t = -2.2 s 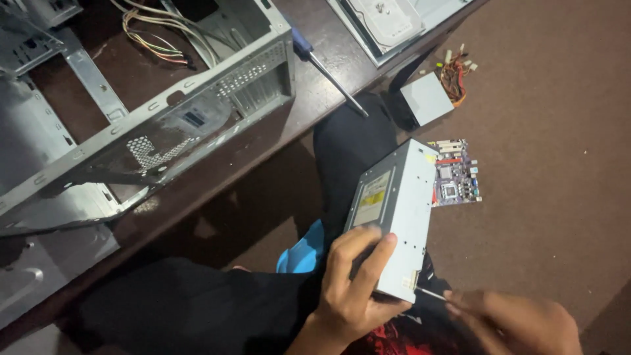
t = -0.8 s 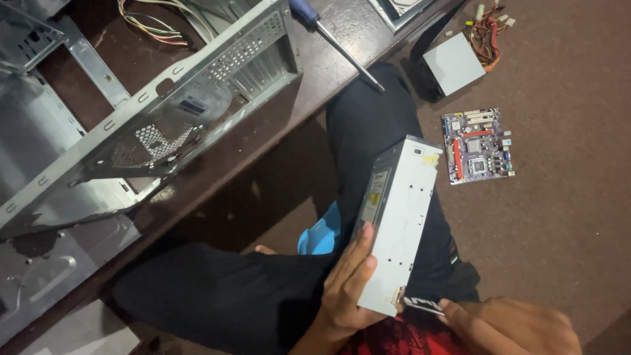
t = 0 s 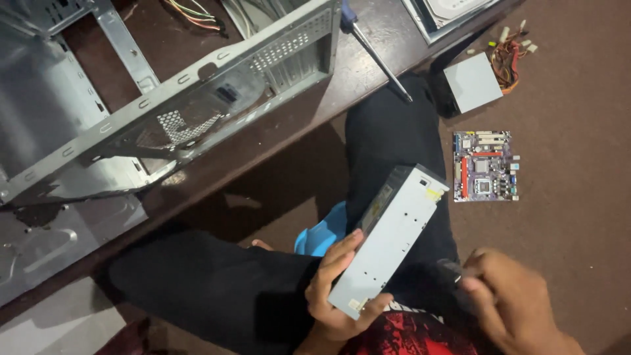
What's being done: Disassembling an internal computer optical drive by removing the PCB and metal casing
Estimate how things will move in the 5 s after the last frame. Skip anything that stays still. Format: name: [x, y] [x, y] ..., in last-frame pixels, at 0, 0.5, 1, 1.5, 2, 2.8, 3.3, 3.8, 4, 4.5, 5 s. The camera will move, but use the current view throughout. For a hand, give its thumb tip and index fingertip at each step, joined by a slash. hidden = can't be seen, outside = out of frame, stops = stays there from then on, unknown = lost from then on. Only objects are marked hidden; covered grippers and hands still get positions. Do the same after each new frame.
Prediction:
grey metal optical drive: [387, 240] [414, 283] [435, 305] [441, 298] [438, 254] [437, 274] [408, 244] [417, 245] [418, 242] [424, 247] [426, 246]
small screwdriver with red and clear handle: [461, 281] [437, 276] [450, 289] [473, 287] [494, 218] [490, 238] [561, 198] [540, 234] [519, 214] [513, 216] [505, 209]
left hand: [385, 293]/[351, 252] [400, 318]/[374, 271] [400, 317]/[387, 273] [397, 315]/[385, 271] [373, 276]/[362, 230] [435, 299]/[404, 267] [356, 220]/[347, 194] [383, 226]/[358, 206] [385, 201]/[365, 198] [437, 179]/[412, 169] [434, 180]/[411, 168]
right hand: [467, 279]/[477, 282] [413, 303]/[438, 272] [429, 318]/[453, 289] [457, 312]/[476, 283] [464, 254]/[512, 245] [441, 295]/[495, 255] [550, 218]/[511, 190] [533, 260]/[531, 217] [503, 255]/[512, 195] [494, 209]/[500, 201] [488, 204]/[491, 200]

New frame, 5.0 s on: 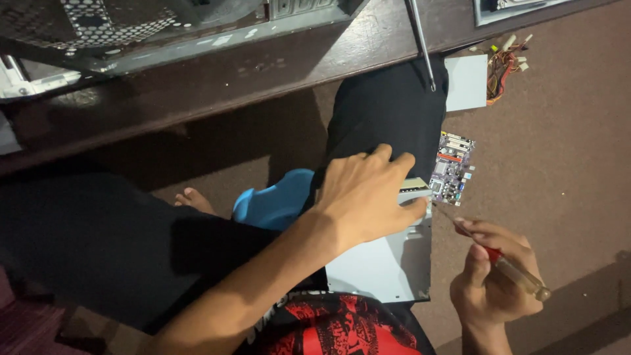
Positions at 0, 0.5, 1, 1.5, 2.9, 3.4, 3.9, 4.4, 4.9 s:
grey metal optical drive: [379, 247] [373, 244] [369, 243] [370, 244] [369, 245] [356, 241] [358, 247] stops
small screwdriver with red and clear handle: [493, 254] [474, 235] [470, 242] [479, 238] hidden hidden [422, 196] [431, 192] [399, 212]
left hand: [427, 199]/[402, 174] [423, 215]/[430, 189] [427, 196]/[422, 211] [424, 191]/[423, 208] [419, 205]/[415, 213] [433, 225]/[444, 203] outside outside outside
right hand: [479, 245]/[479, 238] [452, 220]/[460, 228] [476, 281]/[476, 247] [471, 266]/[507, 241] unknown

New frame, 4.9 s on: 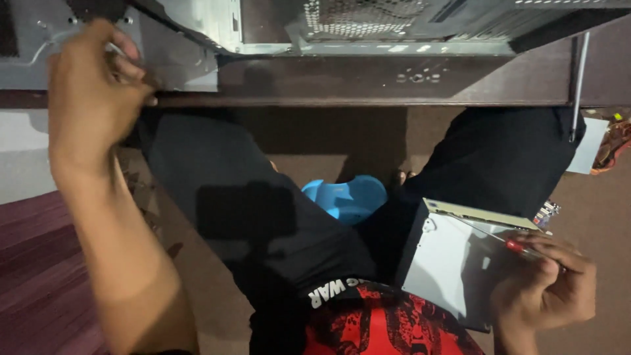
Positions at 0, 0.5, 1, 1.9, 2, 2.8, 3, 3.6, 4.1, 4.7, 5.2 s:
grey metal optical drive: [467, 261] [467, 261] [467, 261] [474, 264] [473, 262] [477, 266] [479, 265] [494, 274] [492, 277] [487, 269] [505, 287]
small screwdriver with red and clear handle: [514, 246] [538, 251] [542, 258] [514, 272] [510, 271] [507, 294] [506, 299] [574, 345] [583, 344] [551, 330] outside
left hand: [127, 73]/[130, 58] [427, 220]/[426, 202] [434, 230]/[438, 227] [431, 227]/[436, 204] [429, 230]/[437, 207] [443, 239]/[450, 216] [457, 242]/[461, 217] [499, 269]/[505, 242] [499, 277]/[505, 248] [491, 273]/[498, 250] [496, 316]/[523, 282]
right hand: [553, 263]/[543, 248] [579, 264]/[564, 253] [582, 275]/[567, 260] [548, 285]/[538, 277] [545, 285]/[535, 272] [504, 323]/[511, 298] outside/[526, 308] [572, 350]/outside [578, 343]/[599, 343] [568, 334]/[561, 344] outside

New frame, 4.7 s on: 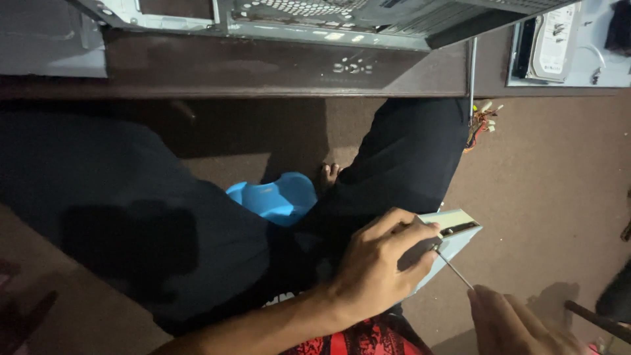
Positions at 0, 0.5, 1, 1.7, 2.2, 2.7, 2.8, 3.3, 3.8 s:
grey metal optical drive: [429, 249] [443, 261] [446, 261] [447, 264] [445, 259] [447, 258] [446, 257] [444, 254] [441, 250]
small screwdriver with red and clear handle: [473, 289] [494, 317] [489, 309] [474, 314] [478, 306] [483, 298] [483, 298] [480, 295] hidden
left hand: [433, 252]/[436, 230] [438, 290]/[460, 255] [454, 290]/[450, 235] [443, 295]/[449, 231] [443, 286]/[446, 224] [456, 279]/[447, 228] [454, 277]/[445, 226] [451, 276]/[440, 222] [440, 283]/[434, 211]
right hand: [486, 288]/[481, 298] [479, 306]/[481, 316] [481, 305]/[498, 315] [466, 314]/[460, 310] [469, 306]/[470, 306] [488, 306]/[490, 306] [489, 305]/[495, 315] [478, 303]/[478, 299] [414, 230]/[414, 238]

